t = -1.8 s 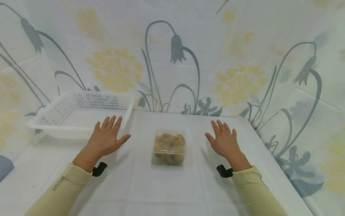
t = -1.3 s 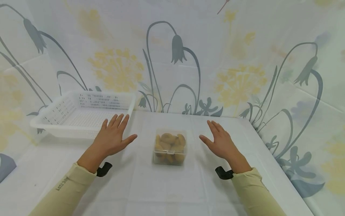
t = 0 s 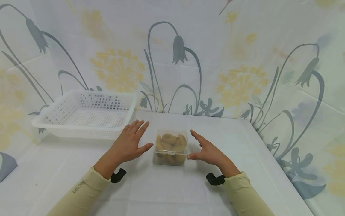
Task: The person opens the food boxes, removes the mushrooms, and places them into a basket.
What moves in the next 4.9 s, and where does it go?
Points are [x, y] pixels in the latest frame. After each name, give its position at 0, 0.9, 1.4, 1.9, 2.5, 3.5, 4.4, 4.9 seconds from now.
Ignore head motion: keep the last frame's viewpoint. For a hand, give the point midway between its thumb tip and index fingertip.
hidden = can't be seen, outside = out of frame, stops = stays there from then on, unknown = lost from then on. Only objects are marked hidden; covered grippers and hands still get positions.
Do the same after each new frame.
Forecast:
left hand: [152, 133] [161, 134] [165, 136] [170, 140] [170, 145] stops
right hand: [190, 142] [185, 144] [182, 145] [176, 144] [174, 143] [174, 142] stops

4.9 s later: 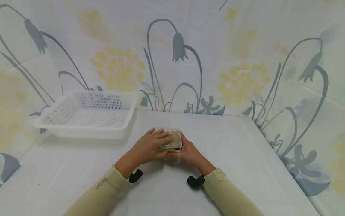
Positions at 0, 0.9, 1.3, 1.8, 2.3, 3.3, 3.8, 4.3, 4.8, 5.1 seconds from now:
left hand: [172, 145] [166, 128] [159, 121] [157, 123] [156, 126] [156, 127] [152, 118] [158, 119] [163, 125] [166, 130]

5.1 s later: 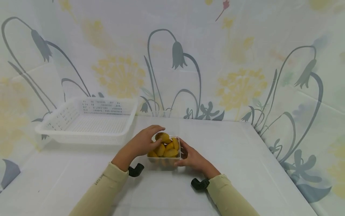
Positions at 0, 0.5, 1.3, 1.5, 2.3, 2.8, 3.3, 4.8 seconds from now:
yellow mushroom: [163, 137] [164, 138] [164, 136] [162, 134] [151, 125] [139, 119] [126, 115] [113, 124]
left hand: [166, 135] [167, 138] [165, 134] [163, 132] [151, 123] [139, 117] [125, 112] [113, 119]

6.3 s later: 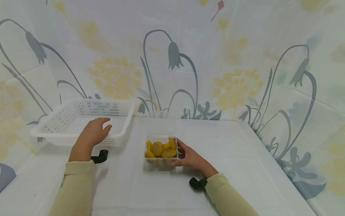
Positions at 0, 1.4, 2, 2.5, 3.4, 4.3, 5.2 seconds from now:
left hand: [113, 123] [138, 127] [148, 132] [156, 139] [163, 148] [164, 151] [160, 143]

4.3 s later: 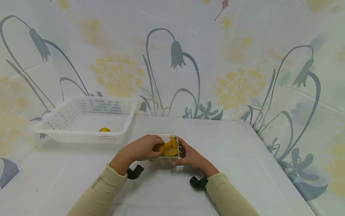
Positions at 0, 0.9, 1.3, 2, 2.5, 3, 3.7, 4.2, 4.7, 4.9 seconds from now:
yellow mushroom: [158, 148] [156, 143] [152, 137] [142, 127] [131, 121] [117, 118] [106, 122] [105, 126] [102, 128] [105, 130]
left hand: [165, 149] [161, 142] [157, 135] [145, 126] [133, 119] [119, 115] [109, 118] [107, 122] stops

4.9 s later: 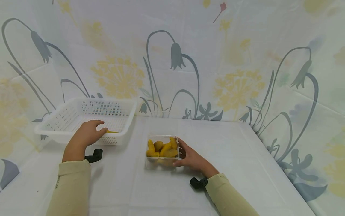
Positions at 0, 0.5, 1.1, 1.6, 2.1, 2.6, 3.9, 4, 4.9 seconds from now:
left hand: [108, 125] [113, 125] [121, 124] [129, 124] [137, 125] [146, 128] [167, 141] [169, 142] [176, 151]

